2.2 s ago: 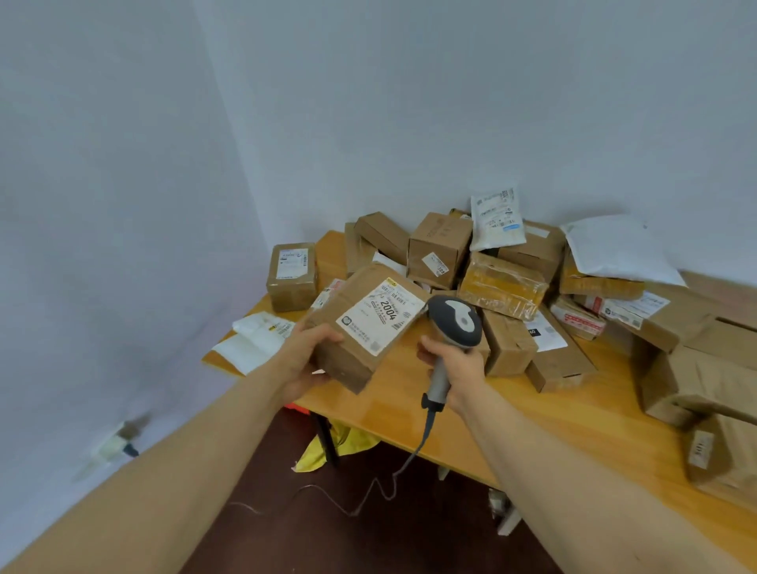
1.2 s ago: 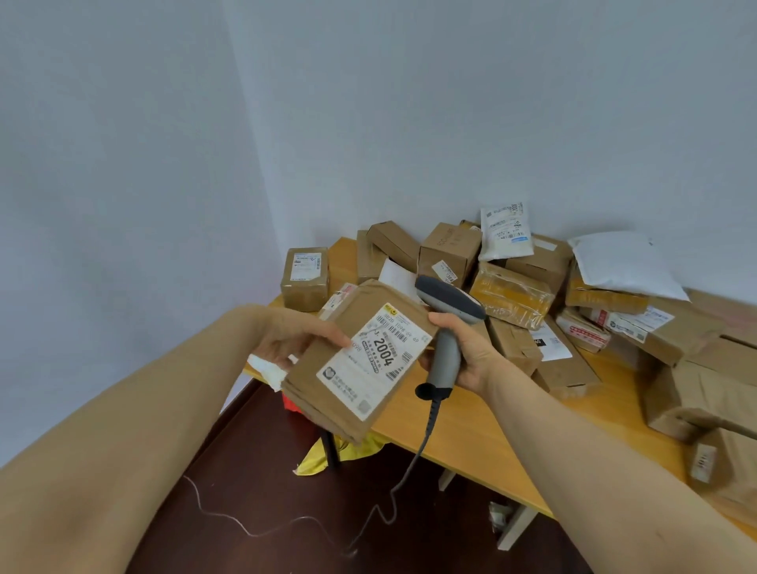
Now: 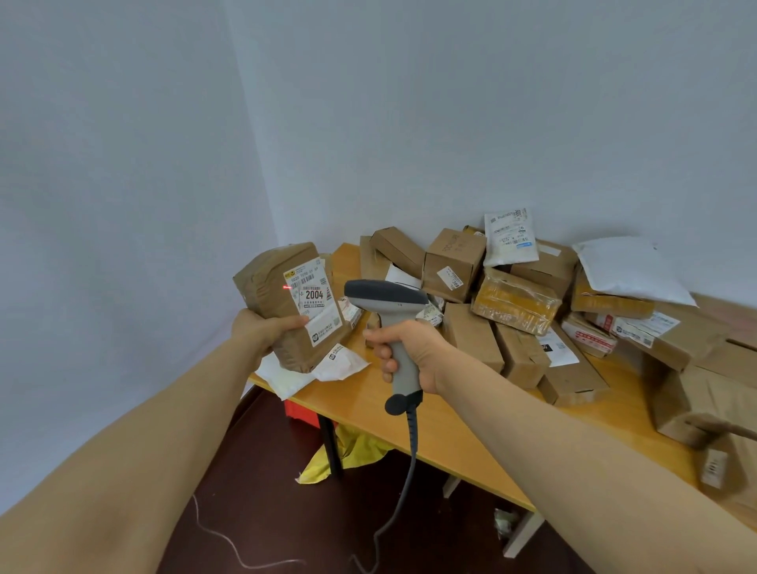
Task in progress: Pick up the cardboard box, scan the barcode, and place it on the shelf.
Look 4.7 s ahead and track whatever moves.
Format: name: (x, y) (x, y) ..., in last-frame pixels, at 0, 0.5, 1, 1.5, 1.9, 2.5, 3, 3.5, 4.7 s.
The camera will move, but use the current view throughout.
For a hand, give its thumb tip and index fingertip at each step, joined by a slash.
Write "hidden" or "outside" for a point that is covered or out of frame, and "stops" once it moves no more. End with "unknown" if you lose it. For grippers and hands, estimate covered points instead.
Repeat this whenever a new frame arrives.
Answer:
brown cardboard box labeled 2004: (293, 305) (269, 311) (256, 323) (259, 348) (235, 498) hidden hidden hidden hidden
gray handheld barcode scanner: (396, 327) (377, 330) (358, 341) (362, 361) (347, 435) hidden hidden hidden hidden
left hand: (307, 319)/(281, 311) (287, 324)/(265, 318) (276, 335)/(256, 329) (274, 356)/(260, 351) (226, 467)/(234, 461) unknown
right hand: (361, 339)/(370, 341) (343, 344)/(359, 344) (326, 356)/(338, 354) (326, 369)/(335, 366) (295, 454)/(306, 432) unknown

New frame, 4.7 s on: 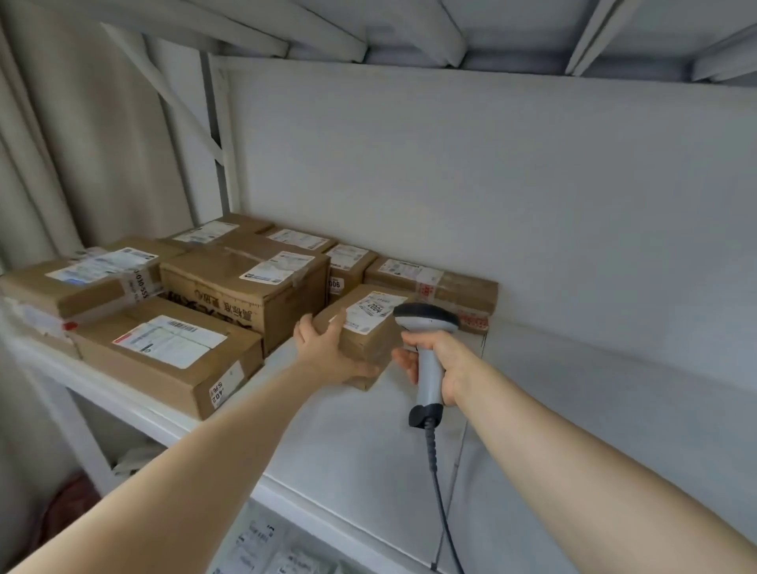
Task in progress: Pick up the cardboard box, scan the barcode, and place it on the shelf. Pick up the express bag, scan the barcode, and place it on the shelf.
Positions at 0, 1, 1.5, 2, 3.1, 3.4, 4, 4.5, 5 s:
brown cardboard box labeled 2004: (364, 329) (337, 319) (340, 312) (338, 318) stops
gray handheld barcode scanner: (428, 348) (421, 352) (440, 364) (730, 570) hidden hidden hidden hidden hidden
left hand: (381, 360)/(341, 305) (349, 348)/(318, 301) (352, 342)/(319, 290) (586, 471)/(546, 392) unknown
right hand: (393, 341)/(395, 349) (390, 344)/(393, 351) (409, 355)/(412, 358) (662, 532)/(656, 534) unknown

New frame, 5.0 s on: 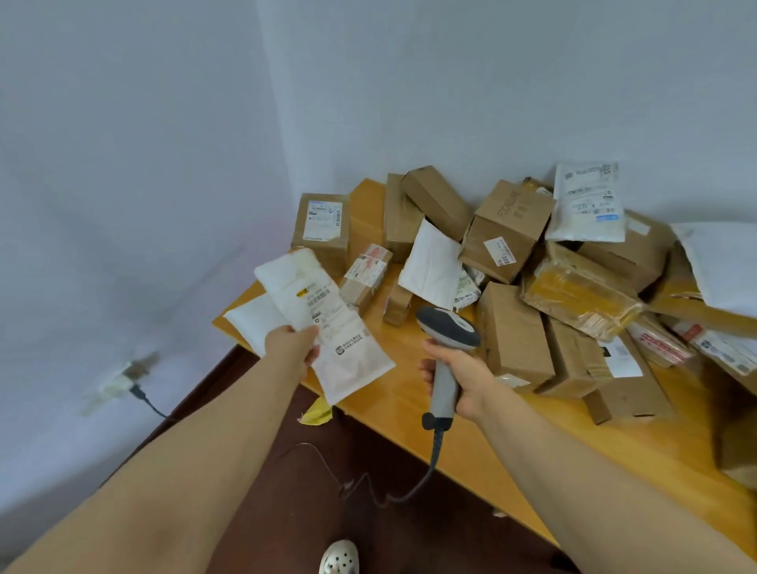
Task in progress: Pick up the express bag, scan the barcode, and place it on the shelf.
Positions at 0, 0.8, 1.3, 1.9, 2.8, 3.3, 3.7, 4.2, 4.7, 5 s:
gray handheld barcode scanner: (446, 357) (434, 328) (424, 349) (413, 342) (307, 410) outside hidden hidden hidden hidden
long white express bag with yellow label mark: (323, 324) (327, 327) (293, 320) (285, 323) (197, 570) hidden hidden hidden hidden hidden
left hand: (316, 333)/(312, 331) (329, 325)/(312, 318) (295, 333)/(280, 321) (286, 338)/(271, 324) (194, 520)/(185, 532) outside unknown
right hand: (416, 347)/(420, 350) (397, 331)/(401, 331) (387, 371)/(404, 368) (376, 368)/(388, 359) (264, 441)/(272, 416) outside unknown

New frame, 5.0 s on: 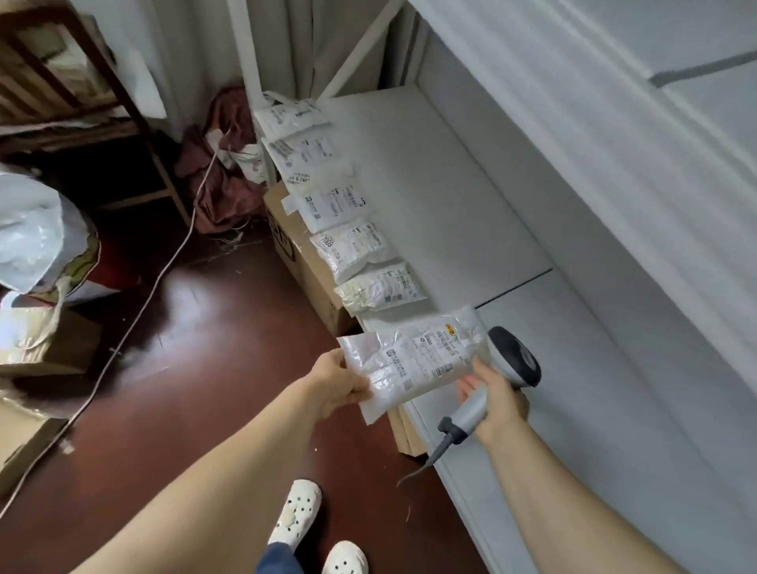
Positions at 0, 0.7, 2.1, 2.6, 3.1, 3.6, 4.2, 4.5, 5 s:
gray handheld barcode scanner: (494, 379) (459, 369) hidden hidden hidden hidden hidden hidden hidden
long white express bag with yellow label mark: (416, 360) (415, 323) (425, 333) stops
left hand: (366, 389)/(367, 366) (377, 346)/(362, 348) unknown
right hand: (467, 362)/(471, 375) (432, 360)/(439, 358) unknown

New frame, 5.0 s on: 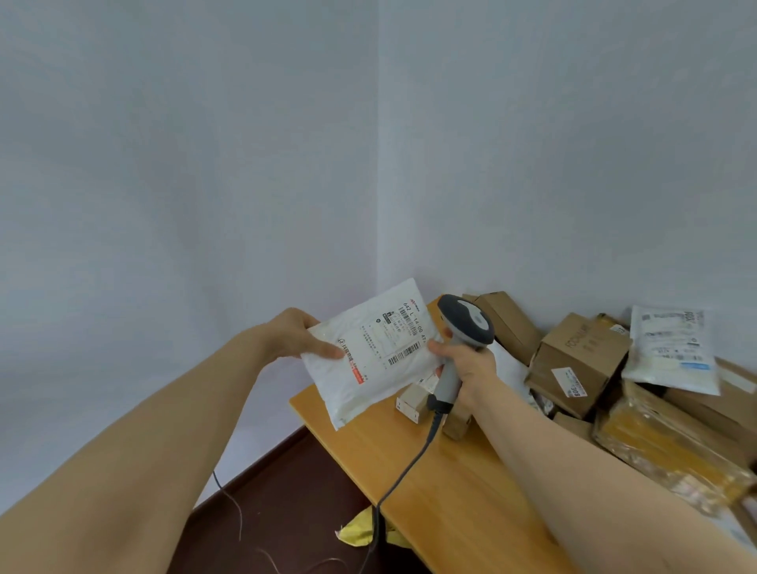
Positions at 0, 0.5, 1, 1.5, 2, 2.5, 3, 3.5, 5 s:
gray handheld barcode scanner: (459, 346) (450, 343) (408, 350) (409, 335) (401, 332) (415, 344) (425, 407) outside hidden
white express bag with red label mark: (374, 350) (358, 333) (336, 320) (330, 320) (329, 319) (345, 331) (356, 393) outside hidden
left hand: (341, 360)/(333, 349) (351, 354)/(341, 341) (320, 355)/(319, 343) (319, 353)/(315, 343) (317, 352)/(312, 343) (332, 357)/(333, 346) (346, 448)/(345, 436) outside unknown
right hand: (422, 343)/(440, 336) (425, 335)/(436, 335) (377, 362)/(386, 357) (378, 341)/(391, 344) (369, 340)/(381, 343) (385, 346)/(398, 340) (395, 422)/(408, 405) outside unknown

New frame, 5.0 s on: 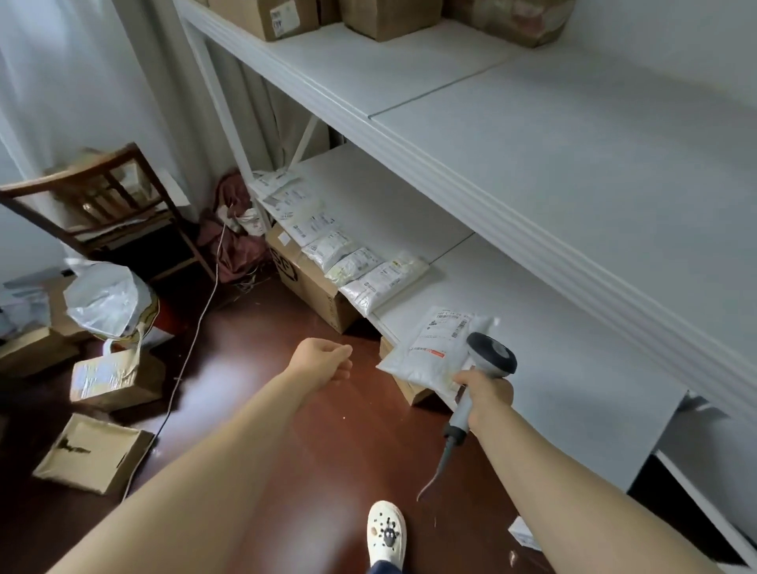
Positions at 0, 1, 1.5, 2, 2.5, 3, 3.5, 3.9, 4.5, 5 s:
gray handheld barcode scanner: (480, 376) (421, 334) (450, 344) (564, 502) hidden hidden hidden hidden hidden hidden
white express bag with red label mark: (438, 349) (404, 310) (407, 312) (407, 312) hidden hidden hidden hidden hidden hidden
left hand: (346, 347)/(349, 354) (344, 317)/(347, 323) (378, 314)/(380, 325) (501, 421)/(499, 428) outside unknown
right hand: (450, 379)/(464, 381) (396, 325)/(408, 336) (422, 346)/(432, 340) (518, 507)/(533, 494) unknown

